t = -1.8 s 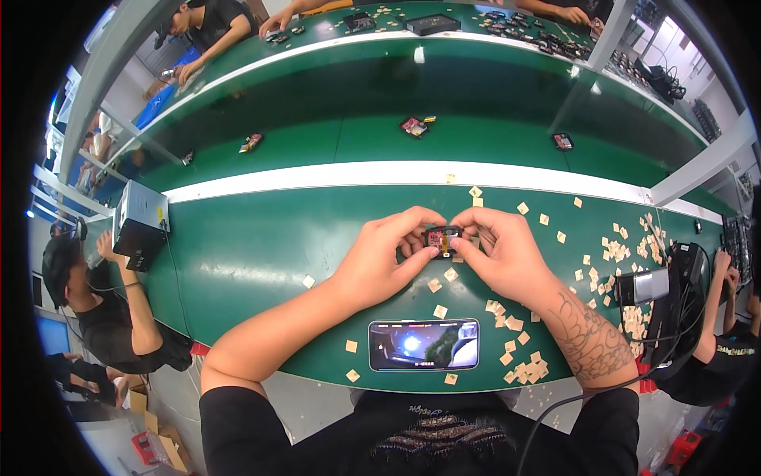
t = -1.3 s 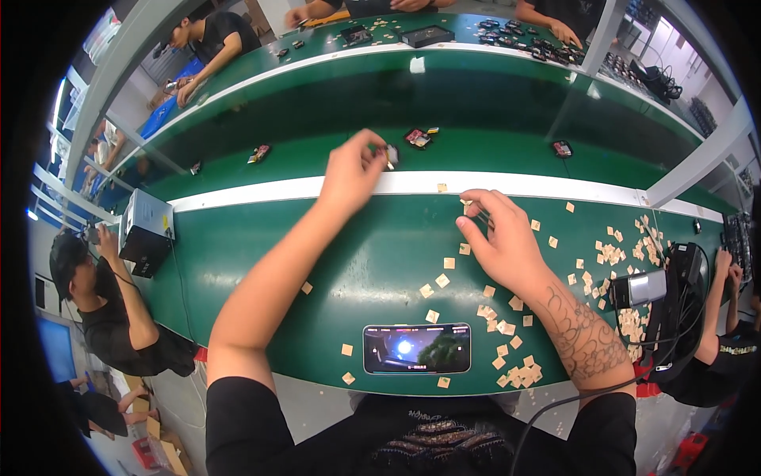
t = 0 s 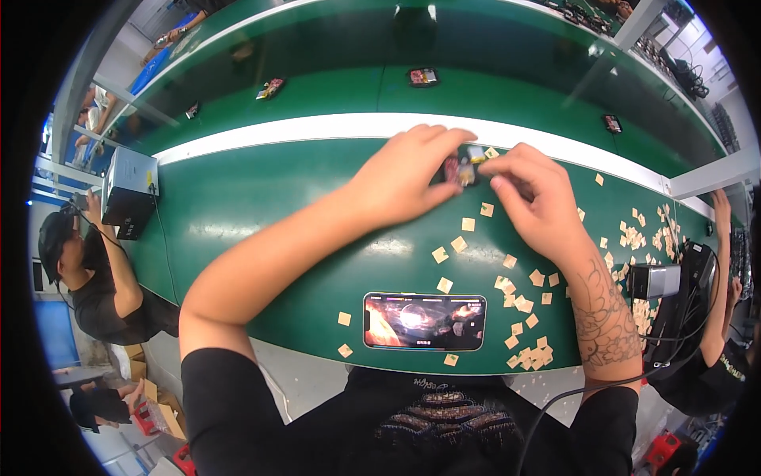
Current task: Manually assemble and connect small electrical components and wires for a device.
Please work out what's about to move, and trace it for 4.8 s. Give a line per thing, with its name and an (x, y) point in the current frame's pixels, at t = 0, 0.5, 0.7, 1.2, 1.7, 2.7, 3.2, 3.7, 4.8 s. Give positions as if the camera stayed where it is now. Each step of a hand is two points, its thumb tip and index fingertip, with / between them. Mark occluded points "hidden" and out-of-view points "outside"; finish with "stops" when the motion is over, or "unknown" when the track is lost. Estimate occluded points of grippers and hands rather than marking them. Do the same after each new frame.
small black electronic module: (461, 169) (451, 216) (446, 215) (448, 222) (446, 218) (448, 223) (446, 225) (443, 218) (442, 79)
metal tweezers: (509, 181) (493, 208) (487, 218) (489, 205) (503, 213) (483, 220) (486, 217) (493, 211) (514, 159)
left hand: (451, 186)/(473, 139) (438, 239)/(466, 187) (441, 238)/(464, 185) (443, 245)/(456, 213) (437, 247)/(447, 227) (441, 244)/(448, 216) (443, 243)/(452, 213) (442, 244)/(450, 225) (435, 75)/(434, 67)
right hand: (497, 181)/(487, 174) (478, 233)/(477, 225) (484, 224)/(478, 213) (474, 215)/(473, 199) (483, 225)/(478, 211) (466, 229)/(465, 208) (467, 228)/(466, 210) (471, 213)/(472, 200) (508, 163)/(507, 150)

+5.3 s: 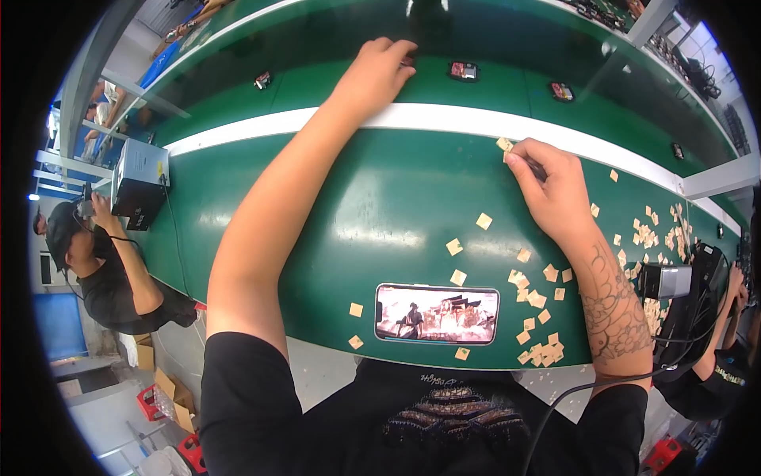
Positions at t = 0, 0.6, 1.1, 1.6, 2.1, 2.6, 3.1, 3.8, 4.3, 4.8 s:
small black electronic module: (407, 59) (443, 179) (441, 185) (452, 196) (450, 183) (457, 187) (456, 194) (456, 202) (444, 201) (445, 201)
metal tweezers: (531, 165) (506, 184) (483, 200) (514, 190) (541, 171) (502, 203) (516, 201) (503, 204) stops
left hand: (412, 74)/(417, 51) (449, 214)/(470, 167) (455, 213)/(471, 176) (460, 234)/(475, 179) (459, 222)/(482, 156) (461, 217)/(486, 160) (458, 228)/(468, 209) (459, 226)/(467, 205) (459, 223)/(467, 198) (459, 226)/(466, 199)
right hand: (511, 161)/(513, 160) (491, 200)/(474, 190) (499, 209)/(492, 197) (507, 191)/(498, 180) (526, 167)/(527, 164) (499, 210)/(488, 191) (503, 208)/(496, 193) (486, 210)/(483, 191) stops

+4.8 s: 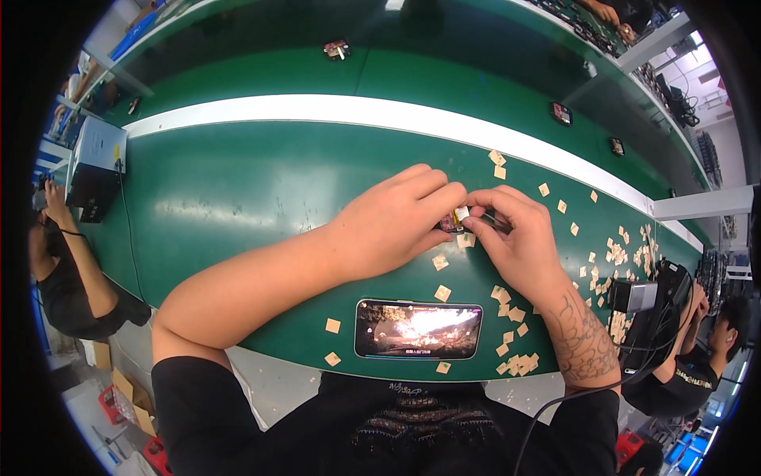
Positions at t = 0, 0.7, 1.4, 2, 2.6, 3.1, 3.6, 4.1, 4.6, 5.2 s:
small black electronic module: (453, 220) (466, 219) (490, 200) (503, 79) (503, 86) stops
small black electronic module: (337, 50) (337, 50) (337, 50) (337, 50) (431, 56) (497, 99) (443, 209) (441, 210) (445, 216) (456, 215)
metal tweezers: (492, 219) (496, 209) (502, 200) (541, 171) (519, 167) (531, 173) (459, 223) (464, 216) (498, 210) (491, 230)
left hand: (442, 236)/(455, 209) (440, 236)/(456, 213) (450, 216)/(473, 187) (456, 82)/(456, 70) (399, 61)/(412, 33) (439, 98)/(458, 67) (427, 235)/(444, 192) (429, 232)/(445, 193) (429, 239)/(448, 203) (430, 241)/(445, 219)
right hand: (469, 221)/(467, 202) (476, 209)/(473, 201) (472, 206)/(470, 193) (515, 169)/(529, 143) (517, 162)/(511, 158) (518, 165)/(511, 158) (474, 236)/(460, 220) (483, 227)/(475, 214) (490, 211)/(483, 202) (466, 232)/(472, 207)

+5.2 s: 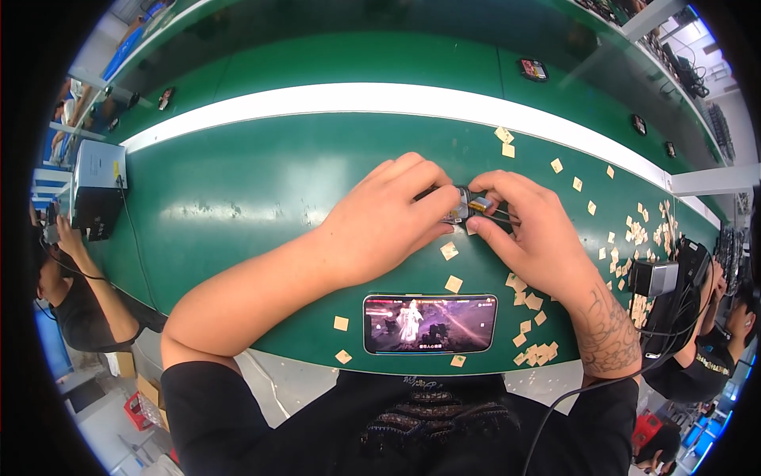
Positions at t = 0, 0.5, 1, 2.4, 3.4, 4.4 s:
small black electronic module: (459, 205) (462, 215) (459, 220) (473, 231) (460, 223) (458, 214)
left hand: (437, 230)/(452, 206) (437, 243)/(453, 219) (434, 244)/(452, 223) (461, 249)/(469, 212) (445, 247)/(453, 220) (438, 242)/(455, 221)
right hand: (475, 219)/(480, 192) (484, 210)/(479, 192) (493, 224)/(486, 204) (488, 224)/(483, 209) (475, 217)/(471, 205) (477, 218)/(476, 202)

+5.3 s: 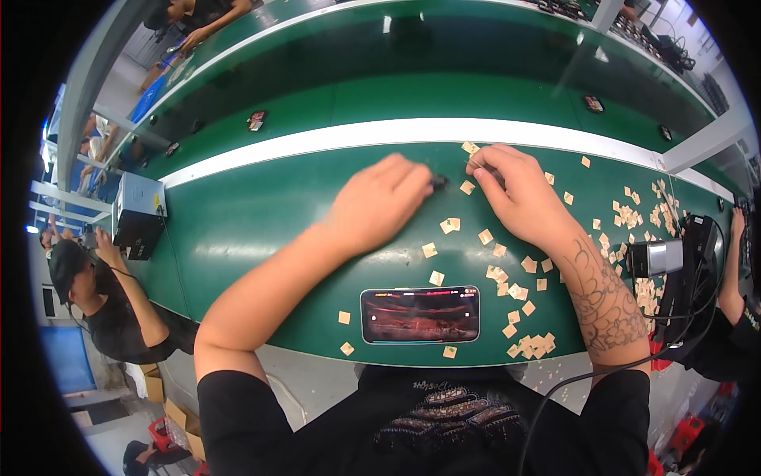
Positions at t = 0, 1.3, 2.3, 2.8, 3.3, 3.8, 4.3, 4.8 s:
small black electronic module: (436, 183) (466, 84) stops
small black electronic module: (256, 120) hidden (430, 206) (431, 212) (456, 221) (456, 219) (458, 225) (458, 218)
metal tweezers: (489, 170) hidden (449, 208) (481, 198) hidden hidden hidden hidden
left hand: (423, 195)/(427, 179) (271, 115)/(274, 94) (432, 233)/(436, 192) (434, 238)/(434, 192) (451, 243)/(457, 216) stops
right hand: (482, 170)/(477, 170) (440, 174)/(444, 173) (467, 225)/(458, 213) (471, 201)/(465, 195) (477, 210)/(473, 199) (485, 214)/(477, 203) (474, 210)/(469, 200) (473, 219)/(469, 209)

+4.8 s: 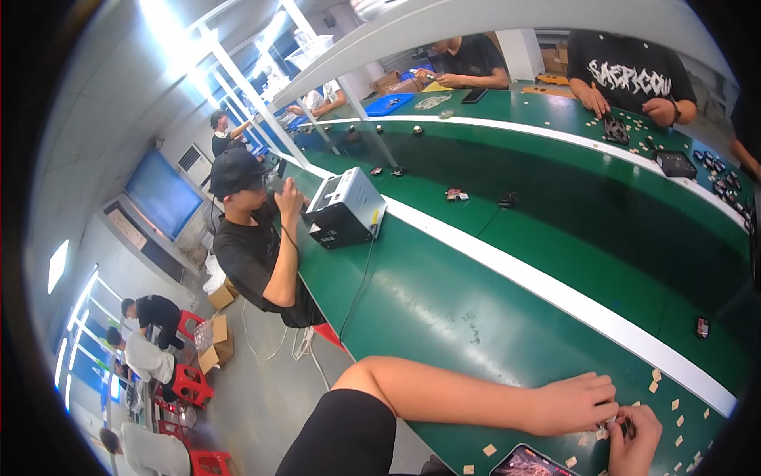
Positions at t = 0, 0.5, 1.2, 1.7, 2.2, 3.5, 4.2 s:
small black electronic module: (610, 421) (613, 414) (618, 404) (611, 411) (621, 409) (634, 295) (634, 295)
small black electronic module: (509, 200) (509, 200) (509, 200) (509, 200) (509, 200) (550, 211) (614, 410)
metal tweezers: hidden hidden (611, 421) (635, 413) hidden hidden (646, 394)
left hand: (590, 430)/(602, 416) (583, 446)/(595, 427) (579, 430)/(599, 408) (578, 426)/(599, 415) (592, 410)/(610, 393) (545, 209)/(551, 186) (582, 411)/(615, 394)
right hand: (614, 422)/(617, 413) (608, 432)/(608, 419) (607, 418)/(607, 412) (620, 414)/(627, 400) (612, 410)/(614, 404) (641, 390)/(637, 386) (641, 392)/(639, 386)

